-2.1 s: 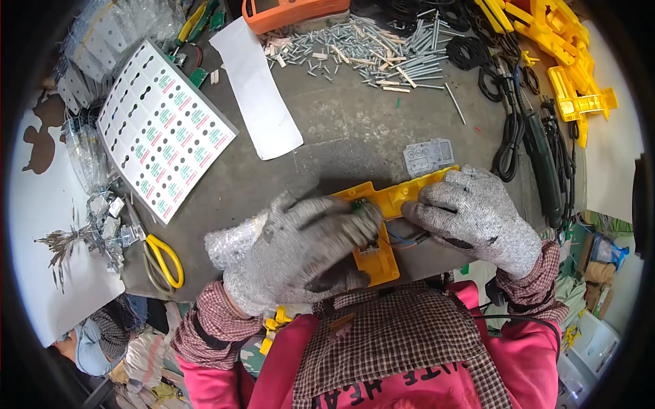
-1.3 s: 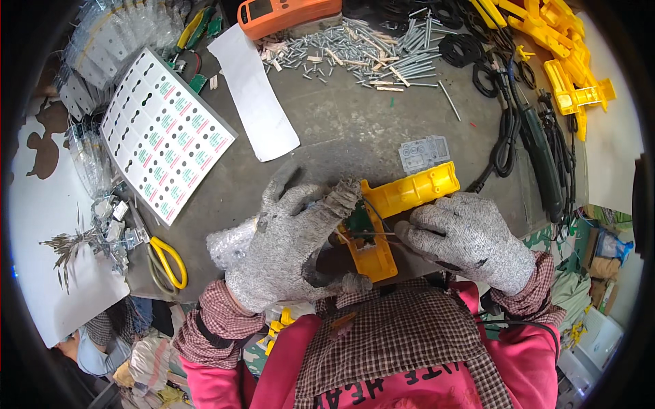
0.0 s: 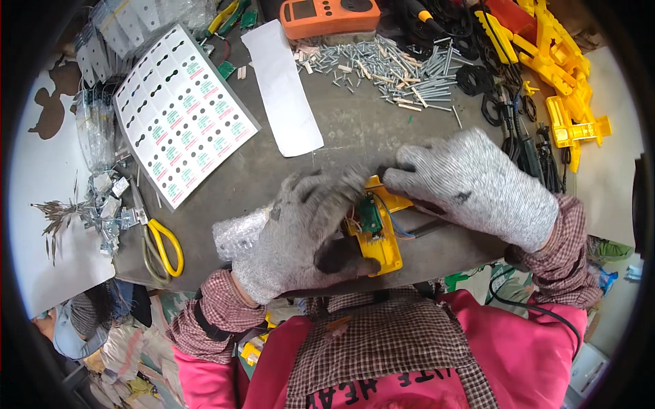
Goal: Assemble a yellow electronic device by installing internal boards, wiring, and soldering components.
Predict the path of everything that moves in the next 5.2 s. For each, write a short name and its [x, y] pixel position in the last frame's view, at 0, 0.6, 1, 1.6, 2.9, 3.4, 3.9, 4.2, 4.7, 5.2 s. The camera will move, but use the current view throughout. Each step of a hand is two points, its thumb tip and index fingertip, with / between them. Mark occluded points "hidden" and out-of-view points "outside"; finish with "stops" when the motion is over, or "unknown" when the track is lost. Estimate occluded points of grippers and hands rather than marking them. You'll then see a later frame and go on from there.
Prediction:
yellow housing base half: [383, 210] [385, 201] [391, 195] [381, 209] [376, 203] [379, 199] hidden hidden hidden hidden
yellow housing cover half: hidden hidden hidden hidden [562, 25] [495, 194] [380, 207] [374, 213] [369, 217] [360, 208]
bubble-wrapped heating plate: [244, 233] [244, 234] [250, 228] [258, 228] [265, 230] [266, 225] [263, 220] [252, 225] [249, 221] [265, 223]
green circuit board: [367, 216] [370, 210] [370, 197] [359, 218] [360, 214] [360, 214] hidden hidden hidden hidden
small green and orange screwdriver: hidden [395, 229] [409, 166] [422, 80] stops
left hand: [370, 267]/[361, 169] [364, 274]/[373, 206] [366, 266]/[378, 208] [345, 258]/[374, 241] [426, 238]/[422, 195] [418, 230]/[424, 198] [369, 275]/[383, 228] [369, 275]/[377, 226] [398, 305]/[398, 218] [330, 65]/[336, 54]
right hand: [418, 200]/[399, 180] [441, 232]/[428, 222] [434, 213]/[434, 208] [478, 238]/[478, 208] [572, 48]/[579, 36] [452, 187]/[453, 163] [386, 253]/[400, 180] [398, 224]/[390, 192] [399, 176]/[396, 163] [370, 55]/[358, 50]

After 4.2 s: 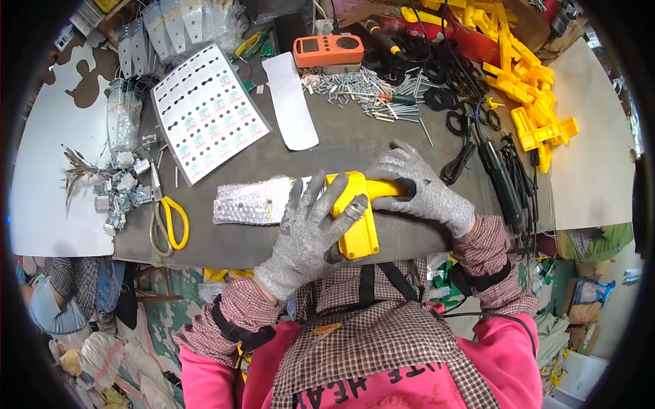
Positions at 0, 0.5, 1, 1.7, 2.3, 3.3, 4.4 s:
yellow housing cover half: [356, 196] [353, 206] [345, 197] [345, 197] [350, 193] [351, 195] [347, 229]
bubble-wrapped heating plate: [256, 201] [253, 198] [266, 202] [266, 202] [266, 202] [266, 202] [255, 187]
left hand: [354, 255]/[358, 200] [379, 268]/[373, 185] [325, 88]/[330, 81] [298, 133]/[297, 131] [339, 260]/[344, 248] [340, 175]/[346, 164] [398, 188]/[415, 170]
right hand: [376, 206]/[369, 178] [377, 171]/[375, 161] [356, 81]/[347, 77] [361, 85]/[363, 76] [361, 108]/[350, 100] [374, 245]/[373, 232] [407, 200]/[408, 188]

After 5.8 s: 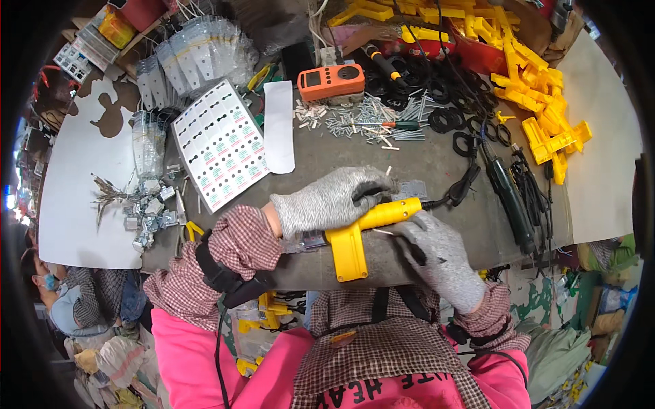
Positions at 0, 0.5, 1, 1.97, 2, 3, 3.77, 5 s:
yellow housing cover half: [350, 235] [348, 240] [374, 231] [411, 219] [411, 218] [425, 208] [421, 210] hidden
bubble-wrapped heating plate: [297, 242] [265, 222] [272, 229] [273, 231] [275, 230] [287, 228] [283, 229] hidden
dark green electric screwdriver: [509, 201] [509, 201] [546, 178] [494, 172] [501, 178] [350, 327] [435, 294] [354, 137]
left hand: [377, 204]/[396, 189] [370, 198]/[364, 199] [379, 237]/[389, 204] [393, 233]/[401, 204] [393, 232]/[400, 203] [414, 221]/[412, 207] [412, 218]/[413, 204] [344, 242]/[345, 224]
right hand: [404, 247]/[400, 231] [394, 231]/[388, 218] [546, 180]/[549, 170] [519, 208]/[480, 155] [528, 195]/[488, 148] [319, 314]/[321, 276] [384, 307]/[385, 294] [331, 199]/[331, 162]

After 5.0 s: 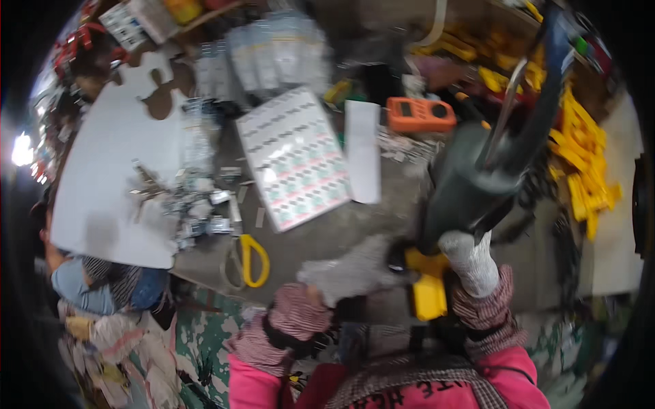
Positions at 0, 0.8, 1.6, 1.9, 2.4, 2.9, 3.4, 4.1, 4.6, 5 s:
yellow housing base half: hidden [426, 283] [431, 272] [431, 272] [425, 271] [426, 270] [431, 268] [431, 264] hidden hidden
bubble-wrapped heating plate: hidden [316, 275] [319, 276] [318, 277] [314, 274] [318, 273] [318, 269] [319, 266] [359, 273] [359, 273]
dark green electric screwdriver: [466, 189] [517, 238] [512, 241] [514, 242] [518, 260] [516, 262] [515, 265] [515, 262] [554, 230] [561, 254]
strip of green dot stickers: [362, 151] [362, 151] [362, 151] [362, 151] [362, 151] [362, 151] [362, 151] [362, 151] [365, 136] [366, 133]
left hand: [412, 280]/[410, 261] [389, 295]/[392, 252] [395, 302]/[383, 284] [397, 302]/[386, 284] [387, 299]/[391, 252] [395, 300]/[395, 257] [397, 300]/[400, 258] [395, 294]/[405, 248] [375, 160]/[354, 153] [370, 168]/[359, 160]
right hand: [430, 246]/[431, 207] [551, 226]/[542, 212] [554, 224]/[541, 215] [558, 226]/[545, 214] [559, 251]/[549, 235] [558, 253]/[545, 241] [560, 248]/[548, 240] [561, 253]/[548, 236] [554, 248]/[564, 224] [433, 203]/[427, 186]

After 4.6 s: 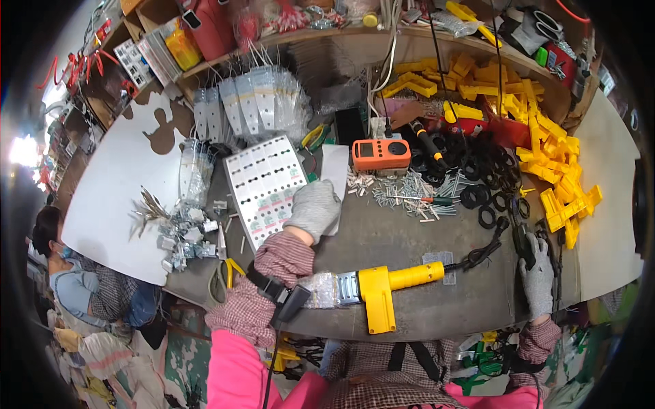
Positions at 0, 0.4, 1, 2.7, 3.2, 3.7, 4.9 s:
yellow housing cover half: [381, 286] [381, 286] [381, 286] [391, 313] [272, 350] hidden hidden
bubble-wrapped heating plate: [322, 290] [322, 290] [322, 290] [301, 301] [236, 360] hidden hidden
bundled black power cord: [479, 255] hidden hidden [466, 258] [298, 366] hidden hidden
dark green electric screwdriver: [523, 243] [528, 260] stops
strip of green dot stickers: [334, 176] [336, 174] [346, 178] [334, 192] stops
bubble-wrapped heating plate: hidden hidden hidden hidden hidden [308, 344] [345, 301]
left hand: [342, 196]/[325, 191] [340, 204]/[331, 197] [343, 194]/[340, 198] [414, 290]/[417, 275] [289, 350]/[289, 342] [324, 358]/[335, 356] [408, 312]/[421, 293]
right hand: [527, 261]/[534, 236] [387, 229]/[383, 215] [371, 201]/[375, 200] [500, 223]/[490, 205] [384, 338]/[371, 328] [367, 333]/[357, 328] [473, 208]/[469, 200]

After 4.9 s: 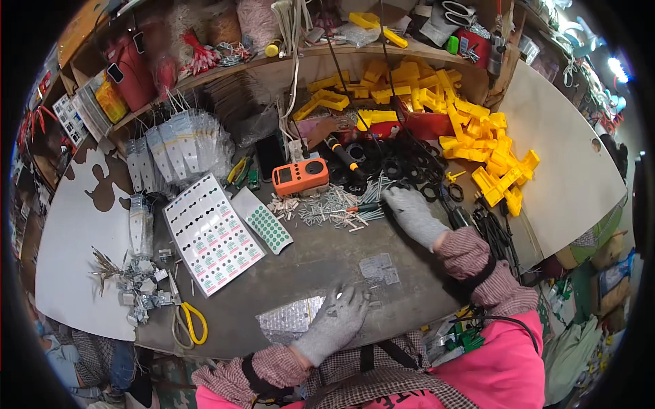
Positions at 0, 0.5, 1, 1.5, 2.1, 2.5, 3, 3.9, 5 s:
bubble-wrapped heating plate: [295, 319] [291, 311] [281, 317] [269, 322] [306, 324] [306, 324] [306, 324] [285, 316] [270, 322]
yellow housing half with two holes: hidden hidden hidden [394, 234] [362, 295] [362, 295] [362, 303] [368, 293] [408, 249]
black plastic ring collar: hidden [377, 280] hidden hidden hidden [330, 310] [330, 310] [344, 304] [357, 290]
left hand: [357, 315]/[365, 294] [367, 294]/[365, 281] [354, 321]/[353, 291] [341, 332]/[332, 288] [368, 215]/[367, 211] [368, 205]/[368, 191] [391, 280]/[397, 267] [336, 318]/[328, 263] [341, 310]/[341, 296]
right hand: [397, 202]/[391, 196] [382, 291]/[385, 274] [428, 184]/[422, 166] [440, 223]/[441, 218] [380, 183]/[375, 181] [418, 193]/[411, 188] [395, 315]/[384, 305] [395, 310]/[388, 293] [373, 286]/[367, 272]

